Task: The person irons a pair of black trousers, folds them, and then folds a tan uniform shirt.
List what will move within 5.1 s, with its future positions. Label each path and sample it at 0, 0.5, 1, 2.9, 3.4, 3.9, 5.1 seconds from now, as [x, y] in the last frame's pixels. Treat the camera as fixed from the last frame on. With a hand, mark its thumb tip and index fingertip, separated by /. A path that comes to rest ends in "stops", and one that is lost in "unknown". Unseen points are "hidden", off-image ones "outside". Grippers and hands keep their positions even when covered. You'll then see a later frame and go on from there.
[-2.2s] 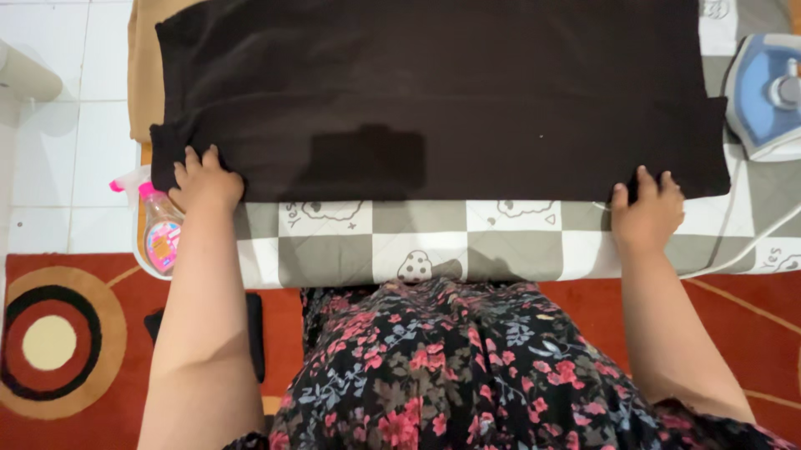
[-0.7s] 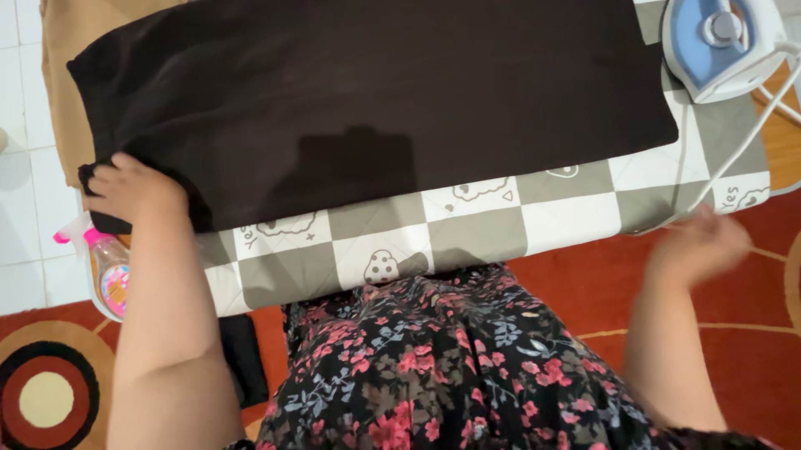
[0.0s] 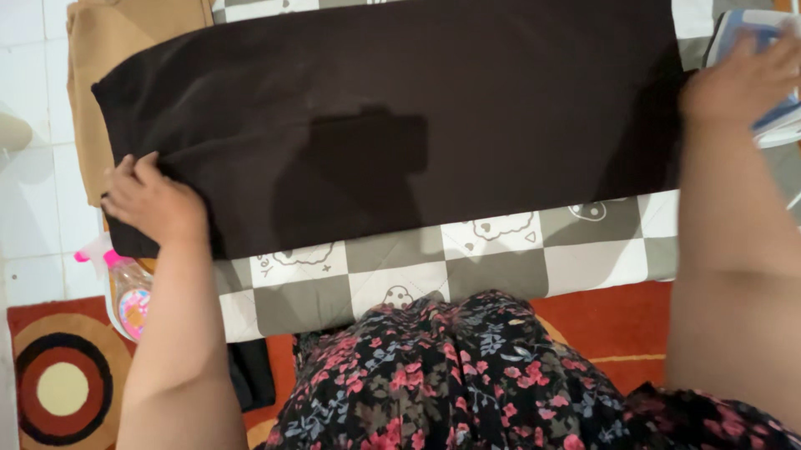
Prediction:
black trousers: [394, 119] [347, 118] [347, 118] [345, 132] [366, 125] [345, 156] [343, 179]
blue and white iron: [757, 69] [698, 68] [350, 189] hidden hidden [686, 86] hidden
left hand: [157, 179]/[155, 159] [239, 192]/[214, 165] [250, 171]/[226, 145] [144, 132]/[125, 102] [137, 85]/[129, 67] [122, 220]/[126, 218] [81, 181]/[79, 187]
right hand: [716, 72]/[750, 35] [709, 76]/[746, 46] [345, 174]/[370, 157] unknown

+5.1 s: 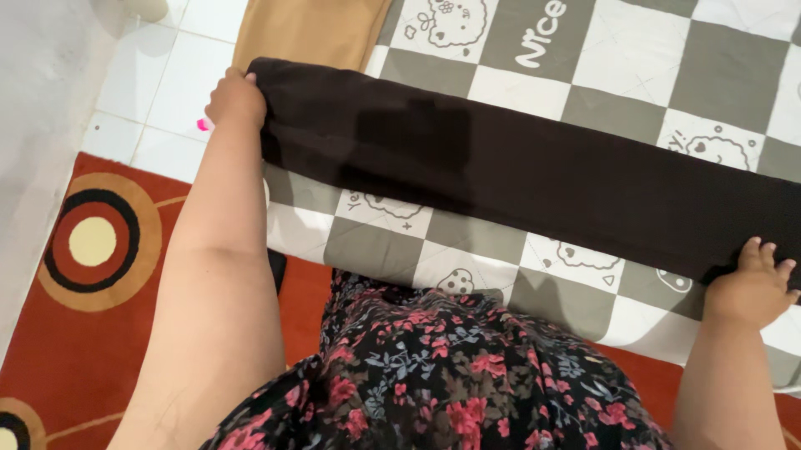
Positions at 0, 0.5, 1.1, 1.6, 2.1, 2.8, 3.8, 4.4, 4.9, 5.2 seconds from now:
black trousers: [501, 169] [517, 159] stops
blue and white iron: hidden outside [705, 169] [509, 153] [445, 160] [439, 149] [756, 198] [609, 179] [768, 203] outside
left hand: [251, 75]/[243, 80] [356, 130]/[336, 93] [372, 116]/[378, 88] [375, 117]/[369, 88] [367, 186]/[348, 158] [357, 174]/[345, 162] [371, 114]/[354, 86] [461, 133]/[453, 94] [499, 163]/[492, 122] [498, 165]/[494, 123]
right hand: [724, 275]/[757, 237] outside [716, 172]/[753, 150] [514, 140]/[537, 123] [444, 155]/[469, 131] [429, 135]/[455, 111] [781, 179]/outside [627, 177]/[667, 174] [792, 189]/outside outside

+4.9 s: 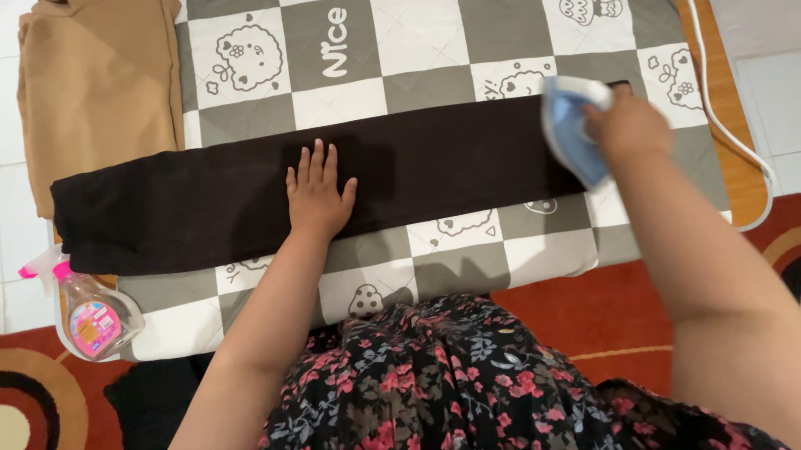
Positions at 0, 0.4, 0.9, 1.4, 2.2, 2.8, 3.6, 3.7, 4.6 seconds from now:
black trousers: [363, 175] [363, 175] [363, 175] [344, 193] [272, 213] [283, 194] [288, 200] [286, 198] [355, 221]
blue and white iron: [579, 129] [669, 121] [659, 145] stops
left hand: [353, 181]/[331, 147] [353, 182]/[332, 146] [340, 236]/[340, 209] [370, 252]/[371, 221] [189, 240]/[232, 202] [201, 225]/[189, 215] [166, 176]/[156, 182] [168, 176]/[159, 185] [237, 190]/[227, 201]
right hand: [585, 114]/[620, 103] [680, 101]/[719, 105] [566, 171]/[623, 162] [601, 145]/[593, 132] [340, 239]/[329, 212] [383, 227]/[380, 186] [384, 162]/[386, 127] [386, 165]/[388, 129] [482, 202]/[511, 171]

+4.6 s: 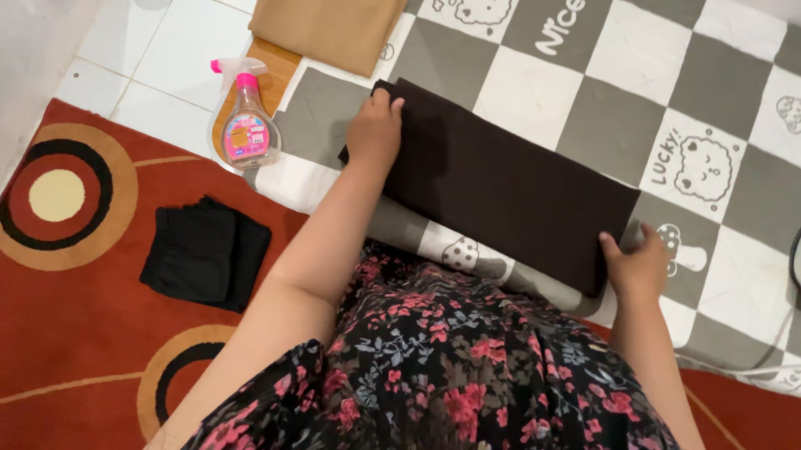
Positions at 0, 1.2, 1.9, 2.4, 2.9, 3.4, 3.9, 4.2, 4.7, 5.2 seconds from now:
black trousers: [494, 185] [474, 158] [442, 131] [441, 136] [442, 144] [567, 111] [564, 173] [558, 173] [576, 168] [658, 11]
left hand: [401, 102]/[386, 107] [483, 236]/[494, 205] [418, 146]/[396, 122] [388, 119]/[374, 108] [447, 151]/[414, 136] [470, 77]/[523, 91] [365, 80]/[360, 81] [458, 146]/[455, 144] [552, 182]/[499, 163] [610, 6]/outside
right hand: [601, 234]/[642, 222] [564, 158]/[575, 140] [436, 192]/[453, 148] [429, 193]/[438, 155] [471, 172]/[465, 163] [556, 209]/[515, 161] [556, 253]/[538, 210] [581, 255]/[566, 221] [662, 224]/[624, 212] [737, 69]/[739, 44]

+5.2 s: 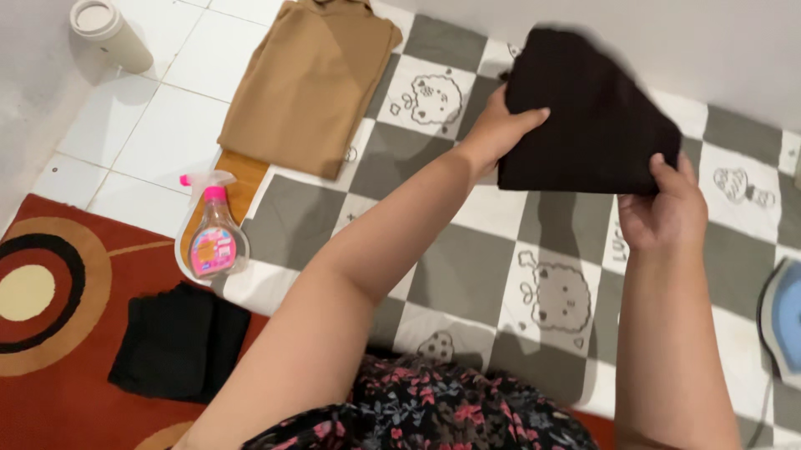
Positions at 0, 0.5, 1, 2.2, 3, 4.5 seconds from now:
black trousers: [582, 119] [537, 142] [537, 157] stops
tan uniform shirt: [310, 87] [310, 87] [310, 94] [387, 203] [383, 208] [480, 290]
left hand: [542, 113]/[528, 92] [392, 175]/[366, 170] [306, 141]/[310, 148] [349, 186]/[316, 170] [338, 163]/[319, 158] [522, 377]/[549, 374]
right hand: [656, 164]/[655, 142] [582, 223]/[588, 208] [562, 264]/[564, 249] [476, 215]/[480, 206] [401, 135]/[411, 133] [652, 390]/[633, 373]

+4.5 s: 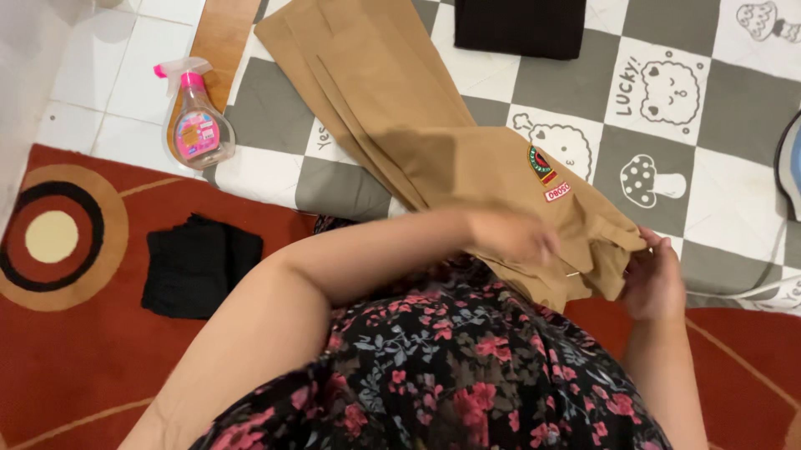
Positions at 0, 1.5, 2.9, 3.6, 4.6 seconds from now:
tan uniform shirt: [463, 162] [445, 98] [490, 135] [507, 139] [498, 147]
left hand: [520, 251]/[547, 245] outside [308, 135]/[314, 138] [397, 170]/[398, 173] [373, 111]/[354, 83]
right hand: [652, 243]/[632, 232] [675, 118]/[676, 125] [686, 245]/[659, 227] [671, 219]/[662, 200] [636, 167]/[641, 148]

